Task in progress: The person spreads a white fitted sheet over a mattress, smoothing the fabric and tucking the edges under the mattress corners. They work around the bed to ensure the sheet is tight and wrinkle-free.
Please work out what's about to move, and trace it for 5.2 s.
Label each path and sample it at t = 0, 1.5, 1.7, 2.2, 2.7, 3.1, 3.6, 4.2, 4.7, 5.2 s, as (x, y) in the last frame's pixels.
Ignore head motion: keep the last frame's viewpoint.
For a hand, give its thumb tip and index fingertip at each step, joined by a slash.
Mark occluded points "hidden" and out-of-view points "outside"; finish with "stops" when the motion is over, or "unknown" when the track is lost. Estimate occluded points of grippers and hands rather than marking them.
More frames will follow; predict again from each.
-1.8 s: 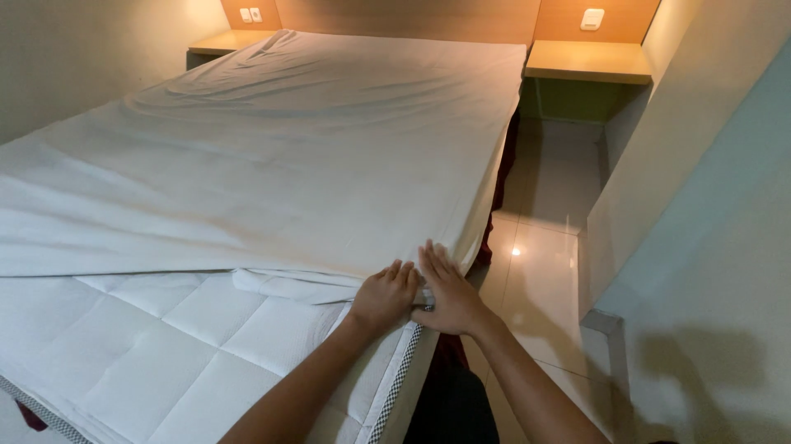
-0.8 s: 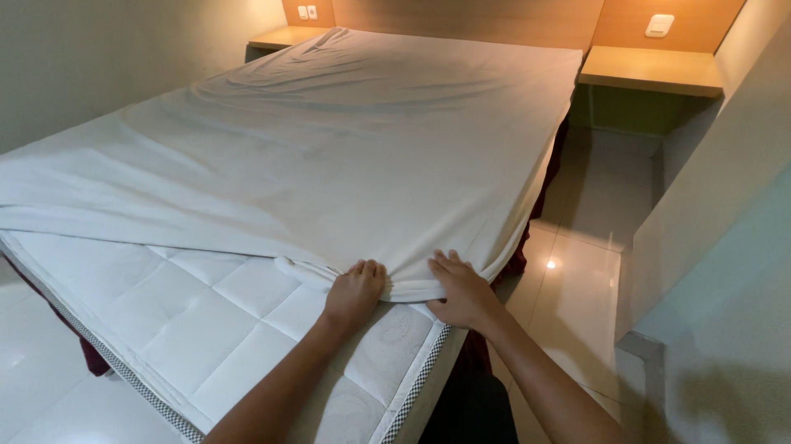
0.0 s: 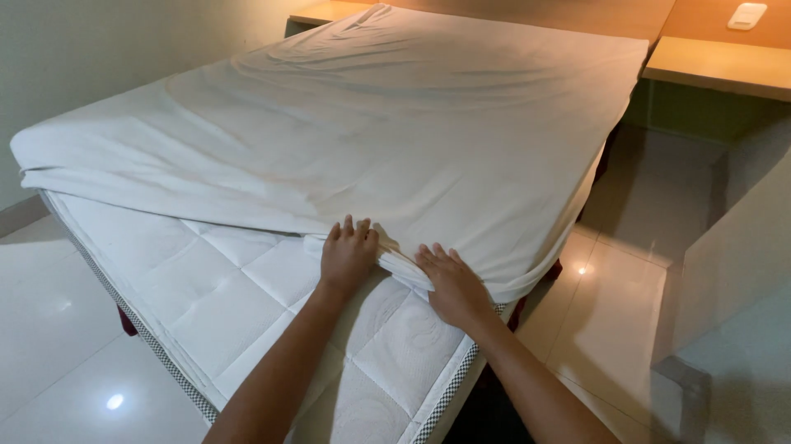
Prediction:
white fitted sheet: (374, 123) (365, 135) (364, 137) (370, 138) (367, 139) (371, 134) (387, 130) (394, 125) (411, 126) (428, 127)
left hand: (371, 243)/(369, 233) (363, 285)/(361, 264) (343, 263)/(343, 237) (342, 287)/(336, 279) (339, 294)/(340, 292) (401, 295)/(405, 262) (473, 302)/(475, 281) (479, 314)/(492, 292) (498, 312)/(513, 285) (506, 323)/(517, 301)
right hand: (437, 289)/(418, 253) (408, 287)/(378, 261) (409, 288)/(379, 261) (406, 292)/(382, 256) (461, 268)/(436, 236) (475, 302)/(444, 267) (518, 306)/(518, 270) (525, 315)/(529, 277) (544, 344)/(538, 297) (528, 329)/(546, 290)

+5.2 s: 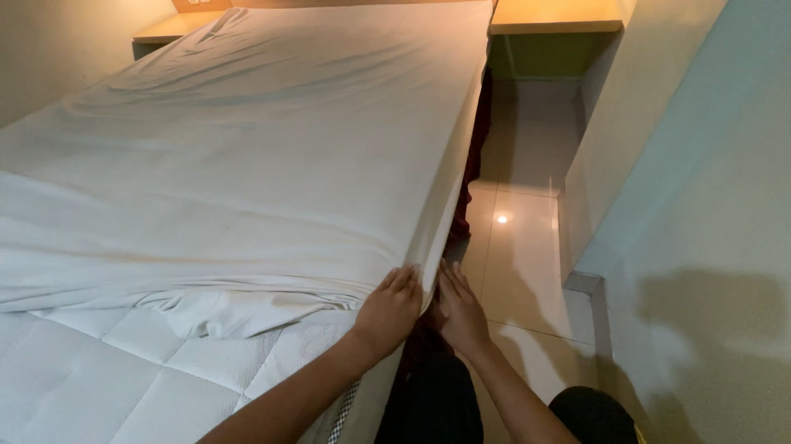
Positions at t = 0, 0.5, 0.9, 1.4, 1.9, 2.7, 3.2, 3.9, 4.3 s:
white fitted sheet: (269, 136) (274, 139) (275, 139) (278, 139) (273, 151) (255, 149) (262, 200) (294, 252) (277, 256)
left hand: (411, 306)/(415, 281) (413, 310)/(420, 281) (416, 315)/(418, 288) (417, 317)/(417, 290) (419, 314)/(423, 290) (384, 311)/(389, 285) (384, 337)/(378, 301) (381, 355)/(378, 330) (362, 373)/(356, 331)
right hand: (433, 304)/(437, 262) (442, 289)/(435, 257) (457, 295)/(445, 266) (435, 312)/(443, 265) (443, 318)/(428, 285) (402, 328)/(416, 263) (407, 335)/(382, 291) (402, 347)/(388, 321) (376, 363)/(379, 319)

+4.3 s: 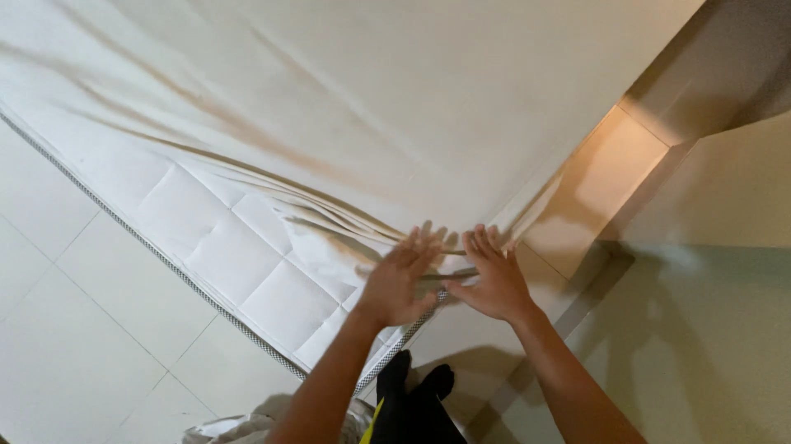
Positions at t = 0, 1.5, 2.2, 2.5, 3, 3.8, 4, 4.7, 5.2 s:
white fitted sheet: (371, 92) (369, 70) (326, 87) (296, 89) (185, 67) (175, 48) (171, 38) (181, 26) (160, 2)
left hand: (433, 298)/(441, 247) (361, 211)/(354, 176) (351, 219)/(342, 187) (336, 210)/(325, 177) (145, 183)/(131, 143) (66, 99)/(50, 59) (60, 114)/(61, 71) (104, 120)/(91, 81) (65, 109)/(73, 70)
right hand: (447, 285)/(467, 233) (382, 205)/(399, 167) (374, 216)/(385, 172) (363, 213)/(382, 171) (191, 187)/(195, 135) (161, 147)/(155, 85) (155, 147)/(156, 86) (174, 141)/(162, 84) (165, 119)/(142, 77)

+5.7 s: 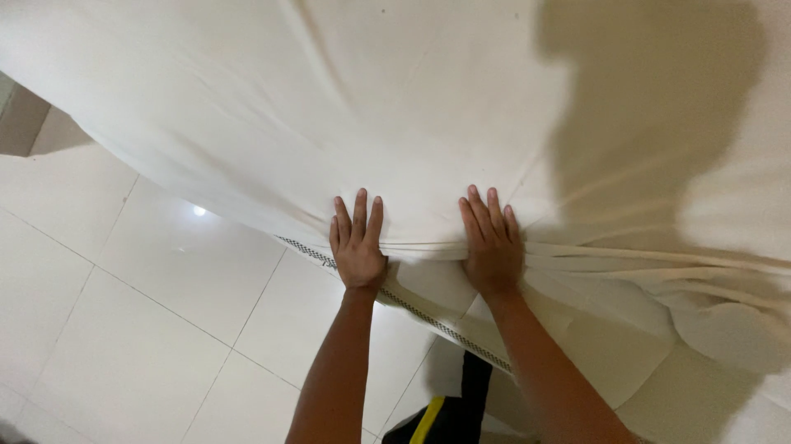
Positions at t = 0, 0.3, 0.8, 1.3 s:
white fitted sheet: (433, 130) (430, 127) (414, 121) (404, 124)
left hand: (359, 240)/(377, 198) (368, 248)/(383, 198) (371, 251)/(379, 203) (366, 243)/(379, 198)

